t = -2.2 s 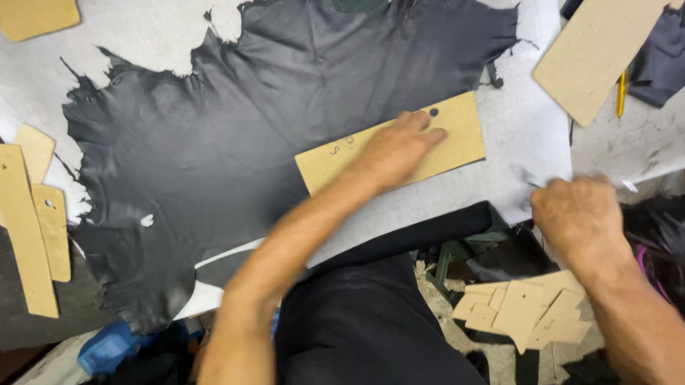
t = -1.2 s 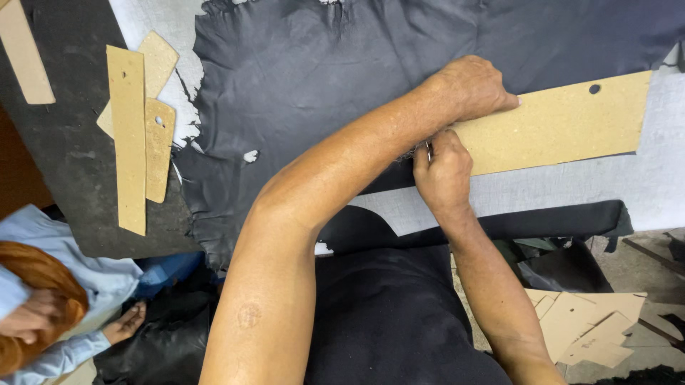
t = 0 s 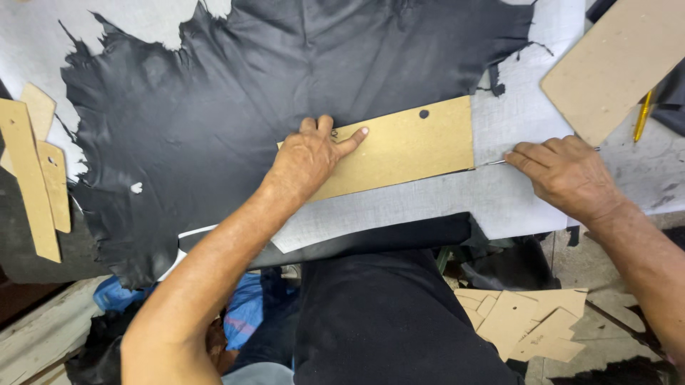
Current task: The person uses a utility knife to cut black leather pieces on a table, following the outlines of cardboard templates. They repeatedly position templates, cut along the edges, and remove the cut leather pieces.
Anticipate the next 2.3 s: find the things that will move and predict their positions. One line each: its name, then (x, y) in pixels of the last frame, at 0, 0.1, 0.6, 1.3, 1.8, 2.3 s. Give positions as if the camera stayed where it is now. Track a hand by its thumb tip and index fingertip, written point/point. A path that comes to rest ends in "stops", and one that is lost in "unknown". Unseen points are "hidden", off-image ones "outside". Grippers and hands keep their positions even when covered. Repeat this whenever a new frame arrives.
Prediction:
utility knife: (497, 161) (508, 158) (478, 131) (610, 11) outside outside
wide rectangular cardboard template: (380, 148) (382, 146) (392, 15) outside stops
rectangular black leather piece: hidden hidden (395, 133) (478, 63) outside outside
left hand: (320, 151)/(365, 131) (331, 157)/(369, 129) (319, 79)/(336, 49) (399, 109)/(394, 101) outside outside
right hand: (534, 167)/(508, 156) (539, 170)/(515, 158) (472, 139)/(493, 129) (569, 0)/outside outside outside

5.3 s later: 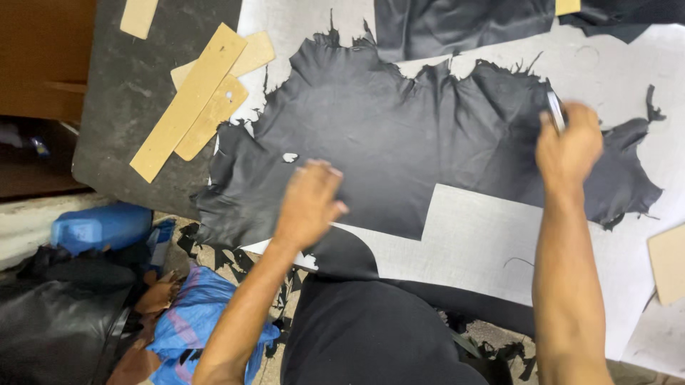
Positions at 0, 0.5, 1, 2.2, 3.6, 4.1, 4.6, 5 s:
utility knife: (557, 111) hidden hidden outside outside (630, 228) (657, 216) (635, 211)
wide rectangular cardboard template: (567, 6) hidden hidden (543, 199) (550, 133) (573, 147) (553, 145) (544, 141)
large ragged black leather hide: (396, 144) (397, 132) (409, 131) (409, 131) (407, 99) (379, 101) stops
left hand: (336, 203)/(324, 169) (308, 222)/(283, 185) (353, 273)/(366, 259) (428, 157)/(432, 159) (592, 218)/(609, 173) (495, 177)/(517, 152) (428, 160)/(434, 145) (421, 161)/(426, 148)

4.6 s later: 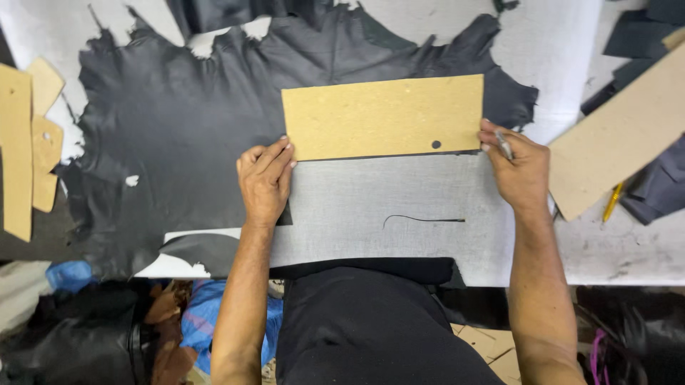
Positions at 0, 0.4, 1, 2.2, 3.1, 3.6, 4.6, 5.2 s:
utility knife: (504, 145) (484, 148) (529, 162) (514, 77) (469, 178) (306, 150) (322, 167) (484, 134)
wide rectangular cardboard template: (383, 118) (375, 117) (371, 123) (389, 116) (367, 109) (394, 134) (407, 122) (372, 104)
left hand: (294, 161)/(291, 147) (289, 163)/(286, 150) (304, 172)/(295, 150) (371, 164)/(365, 125) (441, 126)/(445, 75) (360, 106)/(361, 103) (341, 118)/(391, 105) (298, 97)/(363, 88)
right hand: (486, 145)/(483, 131) (473, 139)/(471, 128) (502, 152)/(519, 128) (530, 86)/(514, 74) (466, 185)/(470, 175) (307, 165)/(312, 156) (330, 173)/(321, 166) (498, 129)/(485, 126)

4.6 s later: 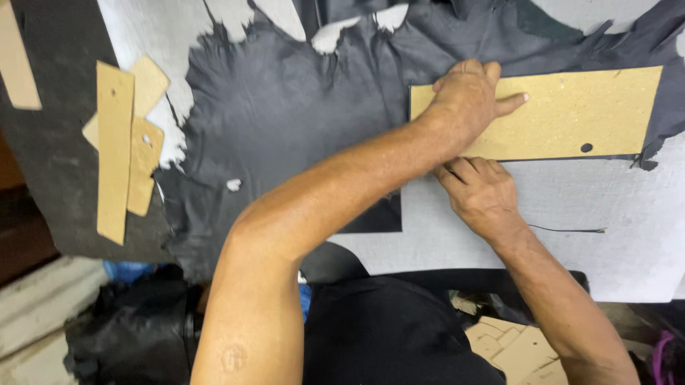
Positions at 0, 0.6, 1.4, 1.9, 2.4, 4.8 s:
utility knife: (439, 168) (646, 130) (597, 139) (570, 143) (609, 54) outside
wide rectangular cardboard template: (533, 115) (514, 96) outside stops
rectangular black leather piece: (348, 10) (348, 10) outside (471, 185) (495, 90) outside
rectangular black leather piece: hidden hidden (490, 87) (490, 87) hidden outside
left hand: (453, 112)/(516, 96) (417, 89)/(491, 77) outside (421, 191)/(419, 172) (434, 78)/(421, 57) unknown
right hand: (447, 175)/(438, 166) (670, 123)/(648, 119) unknown

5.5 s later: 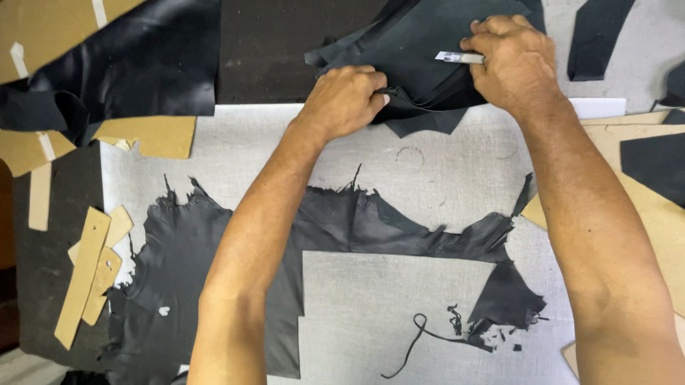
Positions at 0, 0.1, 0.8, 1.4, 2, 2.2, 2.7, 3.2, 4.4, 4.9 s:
utility knife: (461, 58) (462, 58) (596, 135) outside outside outside (533, 353) (479, 312) (435, 325) (481, 304)
wide rectangular cardboard template: (610, 203) (610, 203) (610, 203) (677, 315) outside outside hidden hidden hidden hidden
large ragged black leather hide: (203, 267) (203, 267) (203, 267) (203, 267) (203, 267) (203, 267) (226, 340) (229, 298) (258, 338) (261, 334)
rectangular black leather piece: (428, 53) (420, 70) (403, 83) (403, 83) hidden hidden hidden hidden hidden hidden
left hand: (379, 97)/(376, 91) (384, 65)/(382, 61) (355, 148)/(373, 115) (468, 352)/(475, 308) (468, 353)/(484, 322) (471, 349)/(492, 321) outside (278, 381)/(283, 366) (360, 379)/(365, 341) (416, 361)/(419, 306)
right hand: (478, 58)/(467, 47) (462, 67)/(467, 47) (590, 149)/(604, 124) outside outside outside (533, 369)/(544, 362) (481, 310)/(490, 313) (445, 312)/(452, 306) (472, 296)/(475, 292)

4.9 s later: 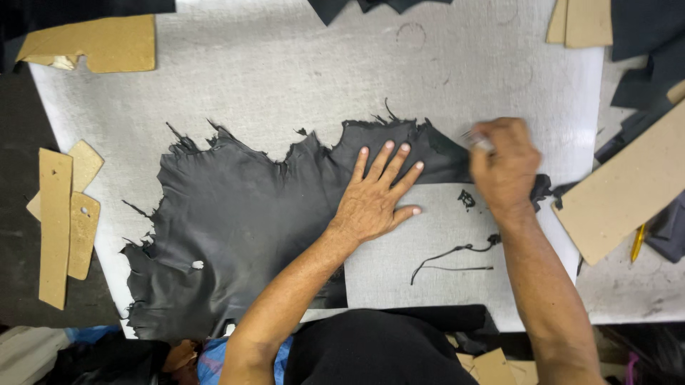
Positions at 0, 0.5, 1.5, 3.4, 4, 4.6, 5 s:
utility knife: (481, 141) (512, 132) (463, 172) hidden (415, 201) (411, 198) (453, 205)
large ragged black leather hide: (273, 214) (271, 225) (272, 232) (204, 259) (277, 197) stops
long narrow cardboard template: (55, 229) (55, 229) (55, 229) (55, 229) (70, 201) (161, 158) (399, 144)
left hand: (423, 212)/(420, 164) (430, 208)/(413, 153) (451, 212)/(446, 156) (354, 205)/(338, 154) (100, 223)/(73, 208) (164, 213)/(142, 191) (374, 160)/(379, 131)
right hand: (472, 136)/(475, 131) (492, 127)/(495, 125) (458, 179)/(471, 165) unknown

